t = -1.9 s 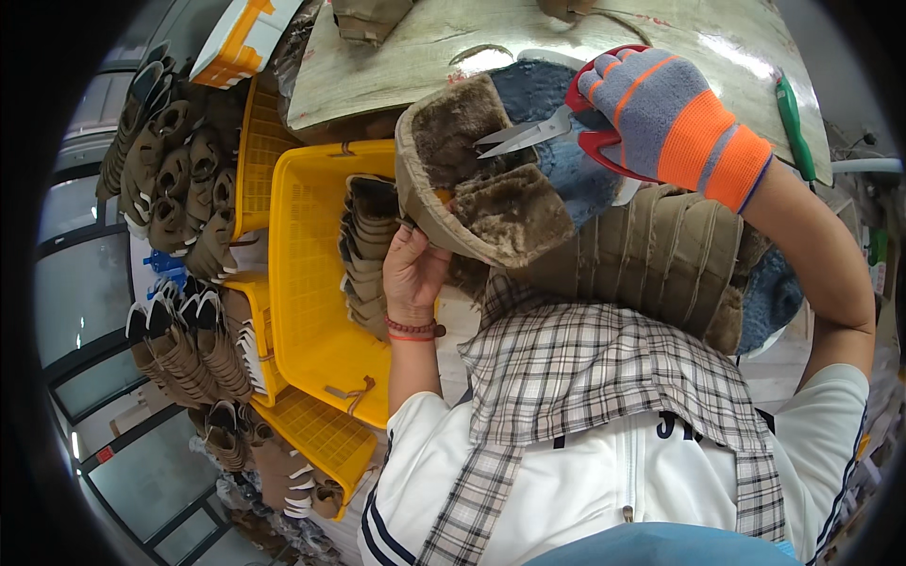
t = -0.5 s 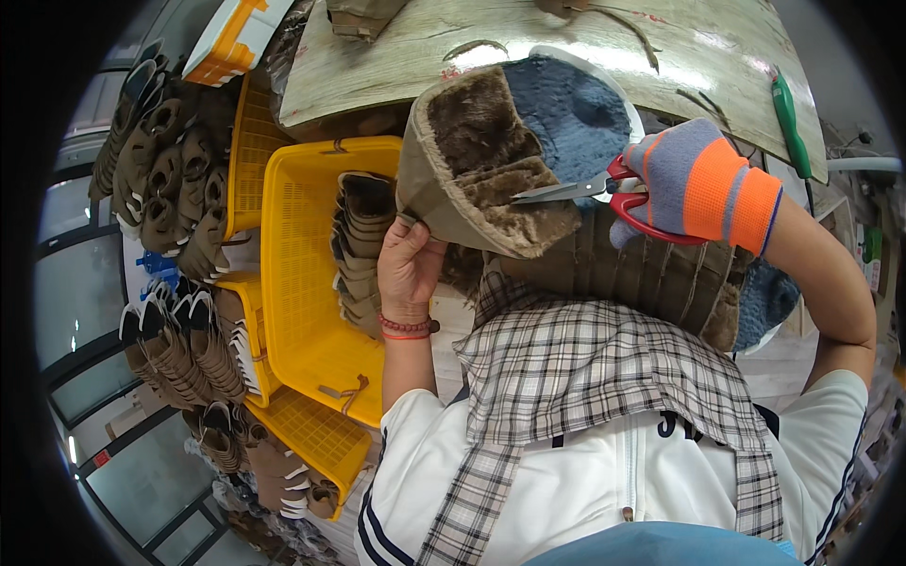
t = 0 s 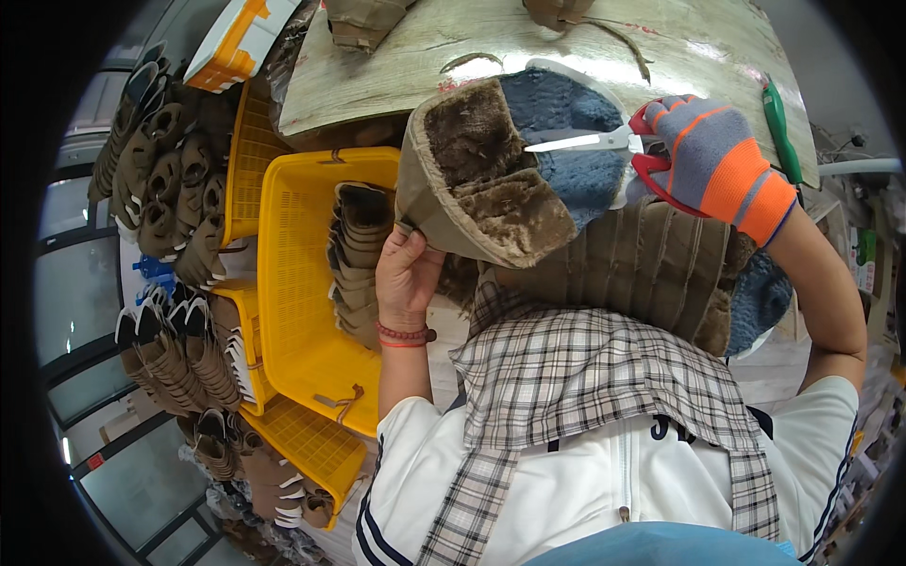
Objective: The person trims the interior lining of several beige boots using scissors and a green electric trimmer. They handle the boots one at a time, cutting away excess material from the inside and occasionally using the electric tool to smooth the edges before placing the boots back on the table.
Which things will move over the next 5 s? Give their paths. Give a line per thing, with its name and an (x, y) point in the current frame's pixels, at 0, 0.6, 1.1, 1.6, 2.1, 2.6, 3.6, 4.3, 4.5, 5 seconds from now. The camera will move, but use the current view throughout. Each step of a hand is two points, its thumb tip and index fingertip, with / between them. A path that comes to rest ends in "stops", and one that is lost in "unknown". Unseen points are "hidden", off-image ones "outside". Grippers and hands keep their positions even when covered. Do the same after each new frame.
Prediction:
red-handled scissors: (623, 140) (605, 131) (675, 108) (830, 340) (733, 256) (756, 290) (744, 198) (556, 176) (562, 174) (588, 169)
beige fur-lined boot upper: (507, 163) (519, 168) (619, 130) (769, 325) (754, 295) (758, 295) hidden hidden hidden hidden
beige fur-lined boot upper: (559, 13) (559, 13) (559, 13) (559, 13) (559, 13) (559, 13) (526, 164) (518, 185) (523, 181) (552, 195)
long stack of beige boot uppers: (637, 272) (637, 272) (637, 272) (631, 242) (622, 232) (642, 252) (672, 293) stops
left hand: (412, 233)/(417, 199) (416, 232)/(424, 200) (524, 180)/(541, 132) (703, 303)/(730, 285) (682, 297)/(695, 292) (554, 24)/(550, 38) (387, 188)/(402, 176) (395, 204)/(415, 188) (398, 203)/(420, 186) (414, 198)/(433, 181)
right hand: (637, 176)/(649, 126) (636, 137)/(638, 100) (664, 173)/(665, 122) (792, 331)/(806, 287) (693, 281)/(705, 242) (752, 308)/(729, 294) (748, 230)/(757, 190) (599, 181)/(594, 137) (601, 177)/(596, 139) (593, 207)/(629, 170)

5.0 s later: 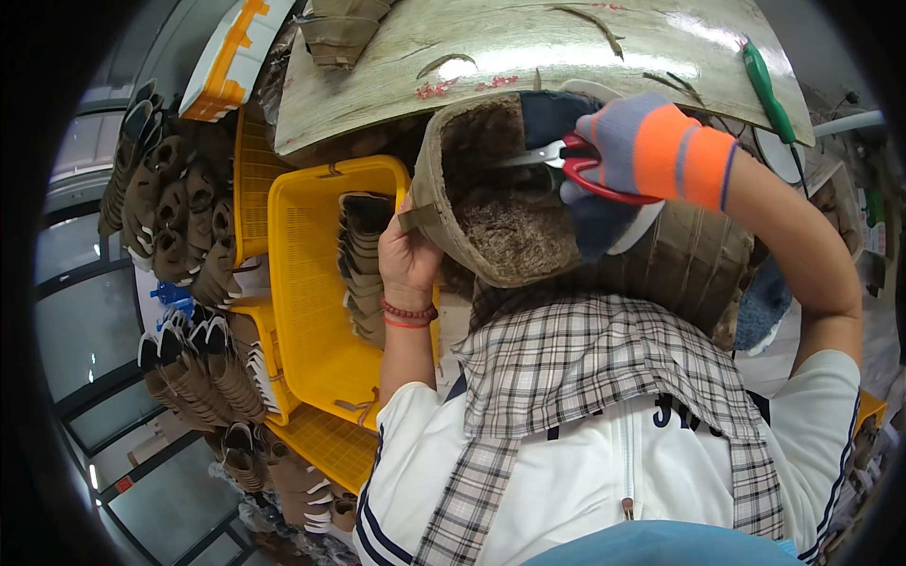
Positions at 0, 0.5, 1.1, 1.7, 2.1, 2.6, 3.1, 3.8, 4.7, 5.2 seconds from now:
red-handled scissors: (561, 154) (550, 191) (547, 185) (826, 121) (838, 304) (751, 229) (773, 270) (792, 284) (816, 197) (598, 162)
beige fur-lined boot upper: (517, 184) (513, 187) (509, 178) (813, 128) (785, 303) (777, 272) hidden hidden hidden hidden
beige fur-lined boot upper: hidden hidden hidden hidden hidden hidden (338, 53) (343, 90) (508, 133) (534, 175)
long stack of beige boot uppers: (644, 269) (644, 269) (644, 269) (644, 269) (637, 225) (629, 226) (621, 238) (626, 233) (669, 279) (669, 279)
left hand: (402, 202)/(418, 184) (404, 207)/(418, 187) (405, 201)/(418, 185) (593, 55)/(636, 43) (713, 287)/(738, 288) (706, 266)/(724, 260) (350, 60)/(340, 70) (316, 119)/(318, 109) (375, 166)/(383, 164) (419, 175)/(440, 167)
right hand: (569, 190)/(604, 149) (577, 211)/(599, 181) (574, 209)/(601, 180) (763, 150)/(748, 96) (806, 309)/(824, 280) (715, 243)/(729, 210) (756, 288)/(755, 271) (786, 285)/(770, 271) (811, 214)/(820, 173) (639, 176)/(635, 136)

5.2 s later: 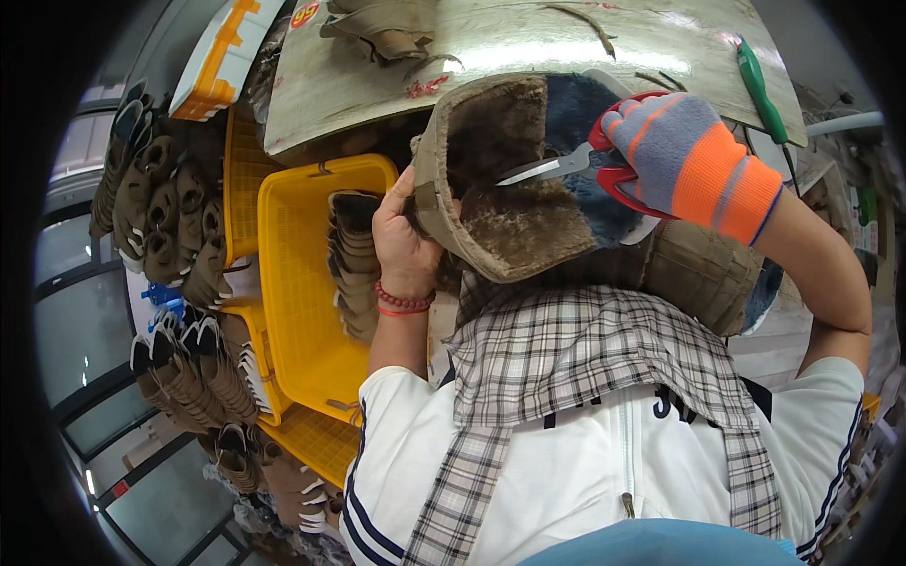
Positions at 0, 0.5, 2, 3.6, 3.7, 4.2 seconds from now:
red-handled scissors: (585, 158) (564, 165) (798, 289) (760, 252) (761, 250) (759, 243)
beige fur-lined boot upper: (521, 173) (519, 175) (765, 303) (765, 283) (767, 282) (775, 277)
long stack of beige boot uppers: (658, 276) (658, 276) (657, 242) (661, 239) (665, 240) (679, 240)
left hand: (407, 174)/(427, 166) (411, 173)/(428, 164) (717, 286)/(738, 279) (629, 211)/(619, 207) (633, 211)/(622, 207) (671, 193)/(712, 203)
right hand: (626, 173)/(622, 133) (603, 171)/(600, 133) (762, 298)/(770, 271) (734, 249)/(732, 231) stops

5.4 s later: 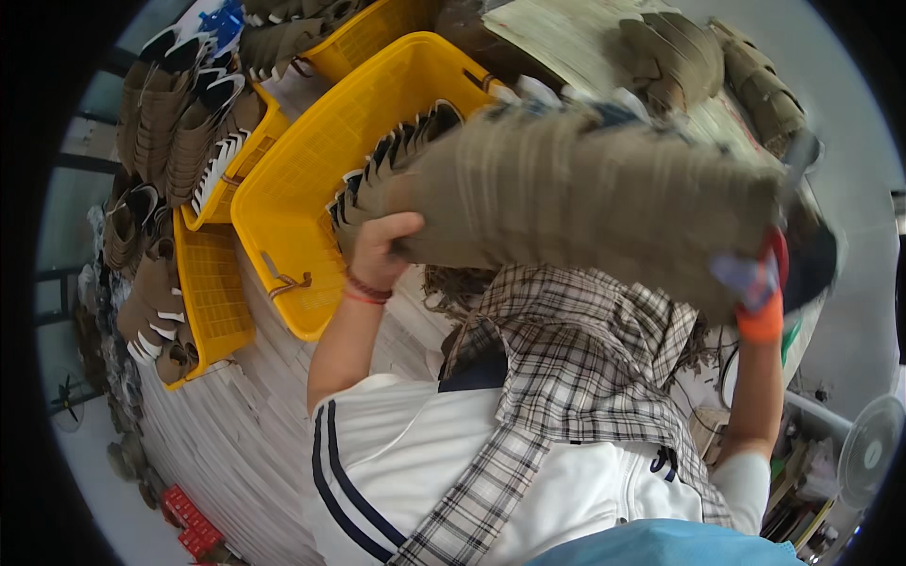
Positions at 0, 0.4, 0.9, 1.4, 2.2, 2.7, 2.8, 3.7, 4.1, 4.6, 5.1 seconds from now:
red-handled scissors: (777, 241) (443, 95) (450, 145) (463, 149) (748, 247) (751, 250) (753, 250) (768, 252) (789, 264) (795, 278) (795, 278)
long stack of beige boot uppers: (580, 198) (404, 171) (432, 190) (435, 203) (463, 177) stops
tapered stack of beige boot uppers: (670, 59) (670, 59) (670, 59) (670, 59) (670, 59) (684, 64) (683, 59) (677, 50) (668, 36) (677, 34) (677, 34)
left hand: (408, 218)/(429, 179) (308, 259)/(312, 245) (359, 249)/(363, 246) (383, 273)/(373, 285) (656, 135)/(649, 120) (668, 93)/(657, 103) (661, 80)/(655, 83) (632, 68)/(623, 75) (615, 39)/(611, 37) (728, 59)/(732, 45) (725, 45)/(713, 36)
right hand: (734, 265)/(711, 255) (428, 139)/(420, 120) (437, 169)/(446, 158) (458, 168)/(472, 168) (728, 253)/(743, 253) (726, 249)/(739, 252) (726, 249)/(738, 252) (748, 256)/(756, 260) (779, 271)/(787, 279) (782, 150)/(790, 160) (773, 117)/(782, 114)

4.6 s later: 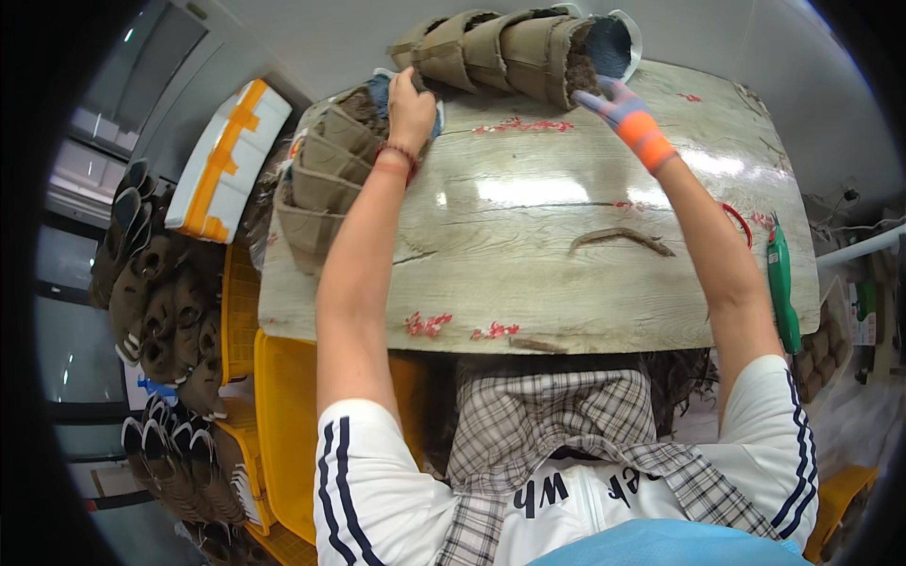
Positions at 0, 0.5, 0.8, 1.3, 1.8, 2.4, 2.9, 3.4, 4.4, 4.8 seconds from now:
green electric trimmer: (781, 287) (781, 287) (781, 287) (781, 287) (775, 261) (781, 388) (653, 513) (627, 543) (594, 563) (601, 548)
loose stack of beige boot uppers: (512, 54) (509, 69) (565, 81) (639, 324) stops
beige fur-lined boot upper: hidden hidden hidden (500, 243) (507, 277) (351, 382) (449, 407) (463, 444) (433, 530) (432, 477)
left hand: (421, 91)/(410, 67) (419, 64)/(405, 70) (465, 132)/(401, 99) (431, 289)/(430, 274) (495, 318)/(495, 294) (263, 408)/(270, 382) (353, 404)/(369, 384) (369, 428)/(388, 404) (454, 507)/(443, 475) (493, 473)/(486, 451)
right hand: (575, 94)/(601, 80) (528, 75)/(535, 51) (659, 121)/(641, 83) (753, 206)/(757, 196) (759, 266)/(775, 270) (761, 371)/(761, 357) (659, 477)/(692, 455) (635, 504)/(664, 488) (590, 530)/(611, 487) (591, 525)/(614, 472)

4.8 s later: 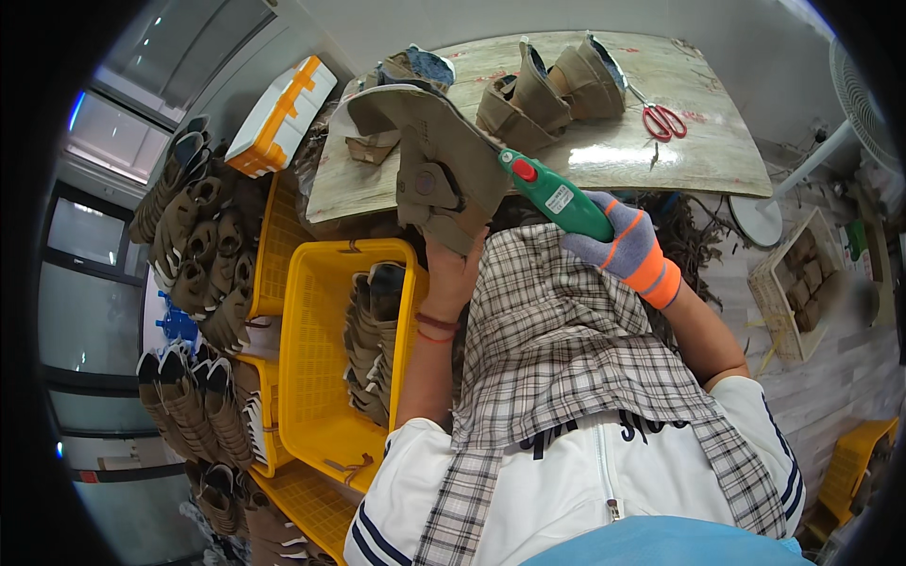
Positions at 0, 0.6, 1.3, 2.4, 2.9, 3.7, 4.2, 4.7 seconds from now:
green electric trimmer: (556, 197) (586, 145) (637, 194) (518, 200) (528, 176) (548, 201) (515, 202) (490, 206)
beige fur-lined boot upper: (439, 163) (479, 172) (483, 72) stops
beige fur-lined boot upper: hidden hidden (513, 121) (414, 159) (425, 138) (373, 188) (361, 193) (356, 182)
left hand: (485, 234)/(479, 213) (490, 245)/(483, 211) (489, 124)/(497, 124) (418, 202)/(405, 189) (467, 212)/(457, 200) (300, 203)/(315, 181) (297, 210)/(312, 188) (290, 211)/(301, 183)
right hand: (564, 245)/(572, 204) (590, 181)/(594, 168) (632, 217)/(643, 207) (524, 242)/(535, 198) (532, 217)/(546, 178) (561, 233)/(566, 186) (533, 235)/(532, 183) (509, 246)/(503, 188)

